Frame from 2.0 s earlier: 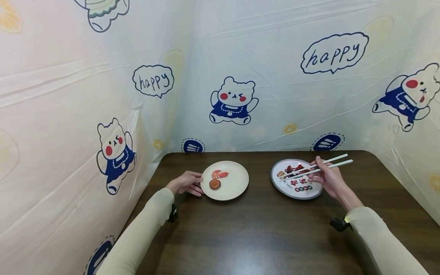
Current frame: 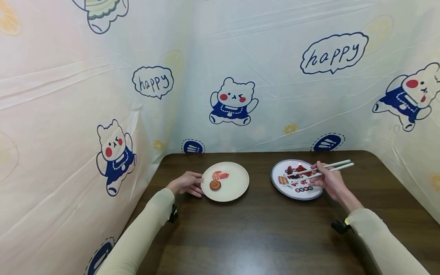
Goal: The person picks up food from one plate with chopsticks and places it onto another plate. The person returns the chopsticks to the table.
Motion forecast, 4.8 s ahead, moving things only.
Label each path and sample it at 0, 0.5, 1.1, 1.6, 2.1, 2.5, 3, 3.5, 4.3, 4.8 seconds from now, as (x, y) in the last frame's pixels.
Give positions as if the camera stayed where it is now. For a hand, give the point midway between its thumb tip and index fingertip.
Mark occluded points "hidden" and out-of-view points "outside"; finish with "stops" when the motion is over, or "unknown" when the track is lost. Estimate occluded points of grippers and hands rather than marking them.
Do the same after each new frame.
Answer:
pair of pale chopsticks: (320, 170) (319, 170) (318, 168) (319, 171) (320, 173) (320, 170) (321, 167) (320, 166) (318, 161) (312, 161)
striped pork belly piece: (283, 180) (283, 180) (283, 180) (283, 180) (285, 179) (285, 174) (286, 170) (287, 168) (286, 166) (280, 167)
right hand: (309, 165) (309, 165) (307, 164) (310, 165) (313, 165) (314, 163) (315, 160) (316, 158) (313, 154) (307, 154)

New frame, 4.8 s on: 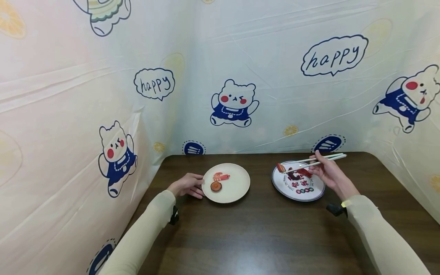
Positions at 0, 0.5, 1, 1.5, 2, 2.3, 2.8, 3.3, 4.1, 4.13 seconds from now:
pair of pale chopsticks: (313, 162) (306, 163) (300, 163) (295, 163) (289, 164) (285, 163) (278, 164) (272, 163) (266, 163) (266, 163)
striped pork belly piece: (281, 168) (275, 169) (269, 170) (264, 171) (259, 173) (256, 174) (250, 175) (244, 175) (238, 175) (237, 175)
right hand: (308, 155) (300, 156) (294, 156) (289, 156) (283, 156) (279, 156) (273, 157) (267, 156) (260, 156) (259, 156)

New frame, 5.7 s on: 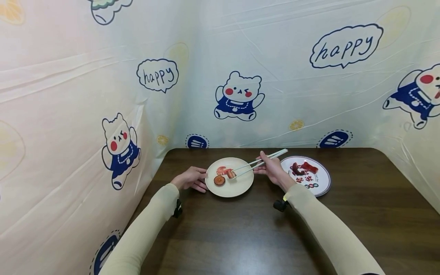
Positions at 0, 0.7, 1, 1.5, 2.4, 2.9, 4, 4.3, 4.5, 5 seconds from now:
pair of pale chopsticks: (259, 162) (259, 164) (258, 164) (258, 164) (261, 163) (264, 165) (274, 164) (276, 164) (279, 163) (286, 160)
right hand: (253, 156) (251, 158) (251, 159) (250, 159) (253, 157) (257, 159) (266, 157) (269, 157) (271, 157) (279, 153)

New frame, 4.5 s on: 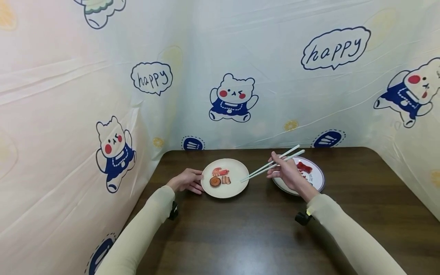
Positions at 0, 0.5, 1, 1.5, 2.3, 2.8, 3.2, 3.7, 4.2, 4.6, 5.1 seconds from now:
pair of pale chopsticks: (273, 163) (280, 160) (293, 153) (305, 152) (320, 157) (327, 163) (330, 165) (326, 166) (320, 165) stops
right hand: (265, 157) (273, 154) (285, 147) (299, 145) (314, 150) (321, 155) (323, 157) (320, 158) (314, 158) stops

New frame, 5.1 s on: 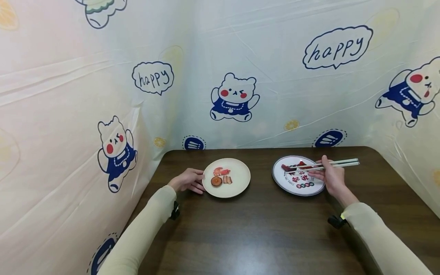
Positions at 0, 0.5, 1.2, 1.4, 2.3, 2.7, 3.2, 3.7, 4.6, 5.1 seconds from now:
pair of pale chopsticks: (322, 166) (322, 166) (323, 163) (321, 161) (320, 152) (319, 150) (316, 149) (310, 150) (298, 152) (291, 153)
small chocolate cake slice: (286, 168) (287, 168) (288, 163) (289, 161) (289, 162) (288, 162) (286, 161) (279, 161) (269, 164) (263, 166)
right hand: (316, 159) (316, 159) (317, 156) (317, 154) (314, 147) (313, 145) (310, 143) (303, 144) (291, 146) (285, 147)

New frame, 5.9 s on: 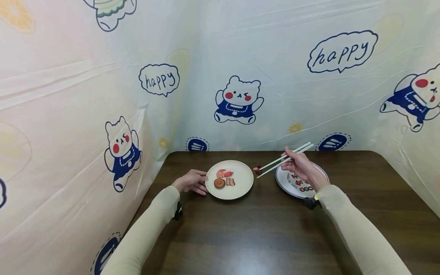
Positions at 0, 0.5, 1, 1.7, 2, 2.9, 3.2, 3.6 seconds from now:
pair of pale chopsticks: (285, 159) (280, 159) (276, 161) (270, 163) (269, 163) (266, 165) stops
small chocolate cake slice: (257, 170) (253, 172) (248, 174) (242, 175) (240, 174) stops
right hand: (278, 152) (273, 153) (267, 155) (261, 157) (260, 158) (258, 160) stops

